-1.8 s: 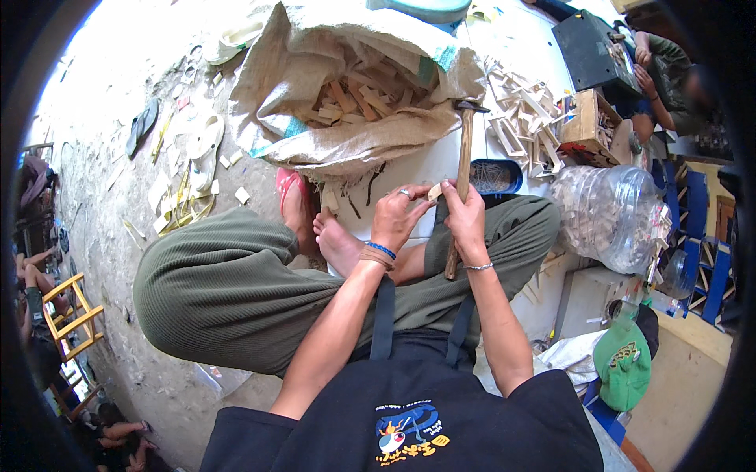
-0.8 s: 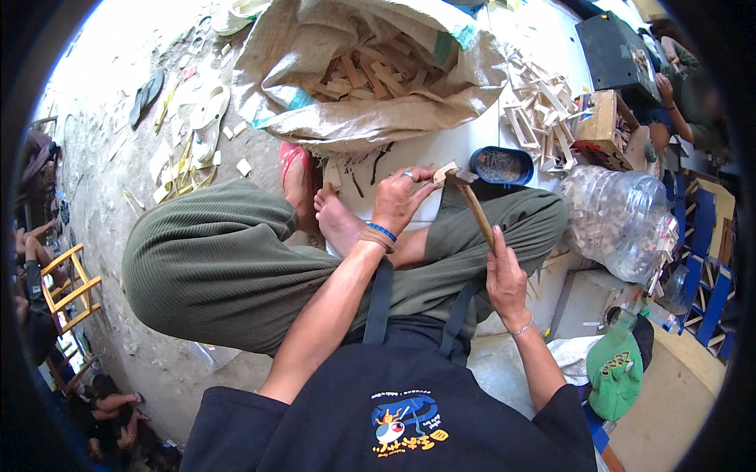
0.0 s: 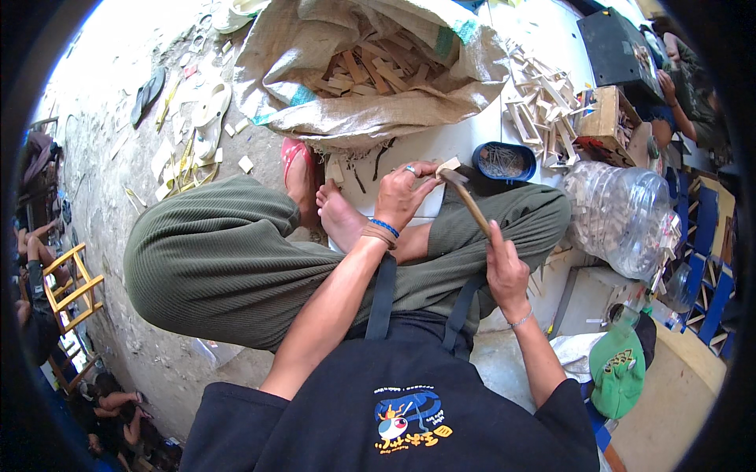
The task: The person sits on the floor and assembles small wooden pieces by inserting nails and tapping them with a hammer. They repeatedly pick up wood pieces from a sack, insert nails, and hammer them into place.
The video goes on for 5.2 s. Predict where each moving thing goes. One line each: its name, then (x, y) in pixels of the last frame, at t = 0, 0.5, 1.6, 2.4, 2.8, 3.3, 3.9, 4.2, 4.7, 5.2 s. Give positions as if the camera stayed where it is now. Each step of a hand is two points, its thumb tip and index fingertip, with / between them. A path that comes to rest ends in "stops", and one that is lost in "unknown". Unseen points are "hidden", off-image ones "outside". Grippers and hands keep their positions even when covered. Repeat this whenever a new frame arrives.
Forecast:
wooden-handled hammer: (474, 208) (486, 213) (474, 206) (472, 207) (505, 269) (498, 277) stops
small nailed wooden frame: (448, 168) (448, 168) (447, 167) (449, 168) (448, 158) (475, 176) (590, 127) hidden hidden hidden
left hand: (438, 183)/(433, 170) (437, 182)/(433, 170) (436, 180)/(432, 167) (435, 180)/(432, 166) (446, 176)/(441, 159) (461, 184)/(457, 164) (375, 122)/(385, 117) (362, 52)/(360, 49) (349, 83)/(355, 64) (380, 111)/(372, 78)
right hand: (489, 248)/(496, 221) (493, 247)/(499, 221) (489, 244)/(493, 217) (489, 245)/(492, 217) (518, 280)/(526, 273) (501, 229)/(517, 206) (579, 142)/(582, 133) (491, 173)/(494, 168) (475, 176)/(477, 171) (478, 175)/(479, 168)

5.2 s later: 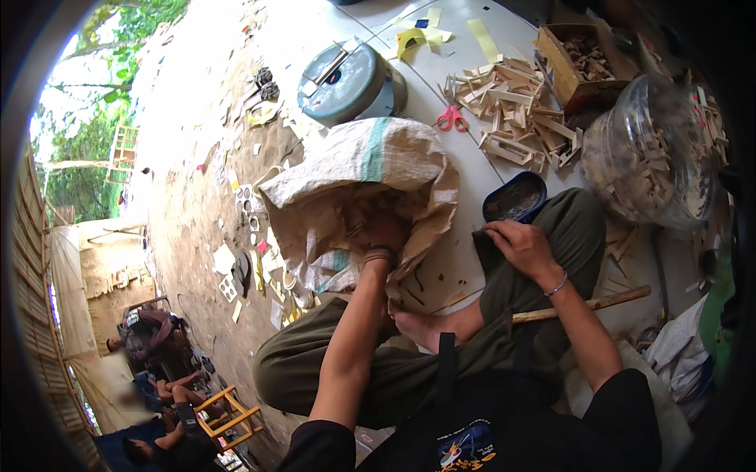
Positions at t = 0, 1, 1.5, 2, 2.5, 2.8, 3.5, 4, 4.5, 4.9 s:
white woven sack of wood pieces: (360, 203) (383, 213) (376, 216) (369, 225) (371, 221) stops
left hand: (408, 216)/(385, 194) (388, 206)/(377, 186) (369, 311)/(372, 278) (376, 303)/(402, 292) (390, 308)/(412, 294) (394, 317)/(415, 292) (413, 305)/(431, 294) (417, 306)/(416, 297) (414, 304)/(413, 296) (413, 303)/(410, 296)
right hand: (492, 234)/(490, 227) (462, 244)/(457, 231) (383, 235)/(375, 226) (393, 203)/(378, 189) (395, 231)/(375, 223) (405, 212)/(388, 202) (442, 242)/(417, 226) (416, 235)/(410, 225) (410, 220)/(389, 200) (398, 211)/(376, 197)

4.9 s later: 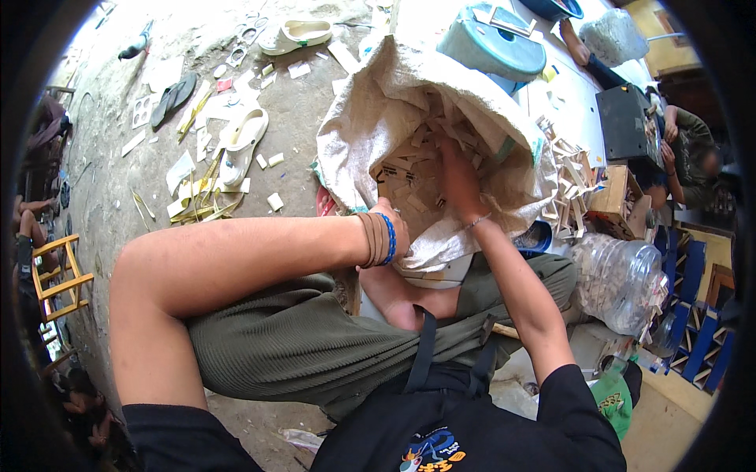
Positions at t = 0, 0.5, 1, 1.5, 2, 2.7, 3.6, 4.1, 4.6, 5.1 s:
white woven sack of wood pieces: (429, 151) (431, 153) (426, 161) (426, 161) (443, 158) (435, 154) (435, 154) (435, 154) (435, 154) (441, 115)
flat pale wooden strip: hidden hidden hidden hidden hidden hidden hidden (439, 133) (498, 154) (518, 252)
left hand: (397, 258)/(387, 247) (388, 263)/(403, 248) (398, 174)/(408, 150) (416, 145)/(408, 138) (433, 183)/(433, 181) (424, 153)/(432, 145) (423, 147)/(426, 140) (433, 137)/(445, 125) (513, 125)/(502, 134) (552, 211)/(528, 168)
right hand: (435, 164)/(430, 136) (421, 204)/(413, 189) (417, 202)/(412, 191) (431, 178)/(428, 172) (472, 249)/(458, 241) (442, 266)/(444, 241) (432, 272)/(441, 240) (427, 268)/(446, 231) (410, 264)/(415, 255) (417, 162)/(423, 142)

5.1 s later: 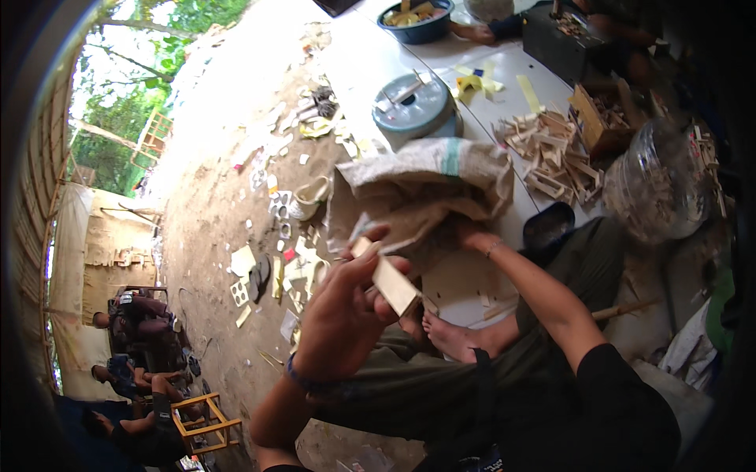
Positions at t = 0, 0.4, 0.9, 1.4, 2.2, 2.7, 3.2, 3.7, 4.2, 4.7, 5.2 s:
flat pale wooden strip: (387, 277) (439, 287) (454, 269) (486, 266) (491, 265) (467, 264) (469, 265) (470, 264) (469, 266) (495, 263) (473, 280)
small pale wooden piece: hidden hidden hidden (512, 260) (510, 267) (514, 265) (515, 265) (515, 266) (514, 263) (509, 256) (491, 273)
left hand: (355, 254)/(379, 228) (441, 296)/(419, 264) (466, 264)/(457, 262) (491, 269)/(486, 256) (496, 267)/(488, 256) (473, 259)/(464, 255) (476, 257)/(468, 255) (476, 257)/(469, 256) (475, 260)/(470, 253) (507, 270)/(497, 249) (488, 288)/(482, 265)
right hand: (434, 237)/(431, 218) (492, 273)/(482, 263) (498, 285)/(496, 264) (511, 265)/(510, 252) (513, 271)/(510, 261) (509, 269)/(514, 261) (508, 269)/(515, 260) (510, 268)/(517, 258) (507, 266)/(515, 258) (518, 258)/(504, 249) (504, 280)/(498, 269)

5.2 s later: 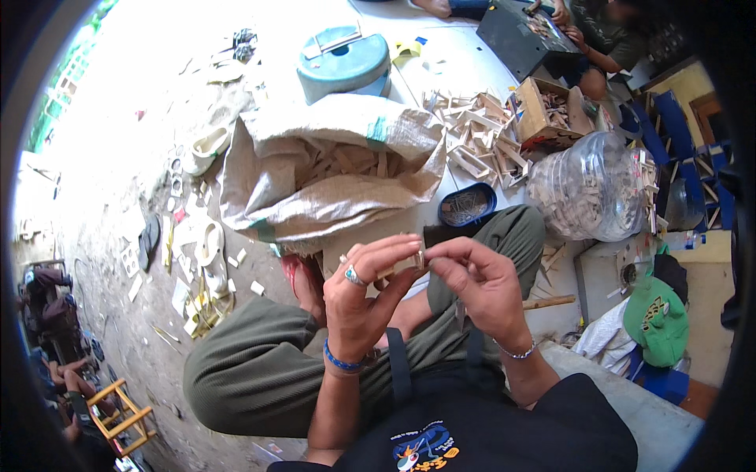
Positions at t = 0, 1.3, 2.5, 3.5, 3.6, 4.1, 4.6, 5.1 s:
flat pale wooden strip: (399, 264) (385, 309) (363, 293) (387, 242) (391, 256) (394, 253) (395, 251) (380, 242)
small pale wooden piece: (422, 257) (399, 301) (391, 255) (446, 268) hidden hidden hidden (389, 259)
left hand: (416, 273)/(414, 248) (376, 324)/(392, 293) (394, 270)/(387, 239) (367, 222)/(386, 214) (367, 224)/(377, 222) (373, 234)/(371, 231) (380, 243)/(371, 227) (388, 245)/(377, 227)
right hand: (437, 267)/(429, 253) (397, 312)/(398, 290) (471, 212)/(473, 209) (475, 312)/(446, 305) (501, 471)/(422, 465) outside outside (408, 294)/(388, 283)

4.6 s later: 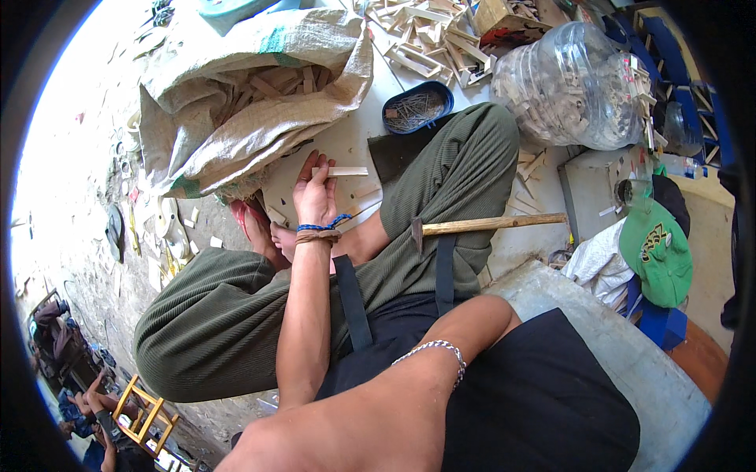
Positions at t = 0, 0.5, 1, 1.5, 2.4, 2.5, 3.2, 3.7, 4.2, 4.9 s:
flat pale wooden strip: (344, 172) (325, 166) (340, 136) (347, 141) (372, 154) stops
small pale wooden piece: hidden (290, 190) (388, 146) (386, 145) (381, 152) stops
left hand: (324, 166)/(315, 151) (333, 167)/(321, 150) (360, 130)/(331, 135) (355, 147)/(345, 134) (372, 163)/(369, 148) stops

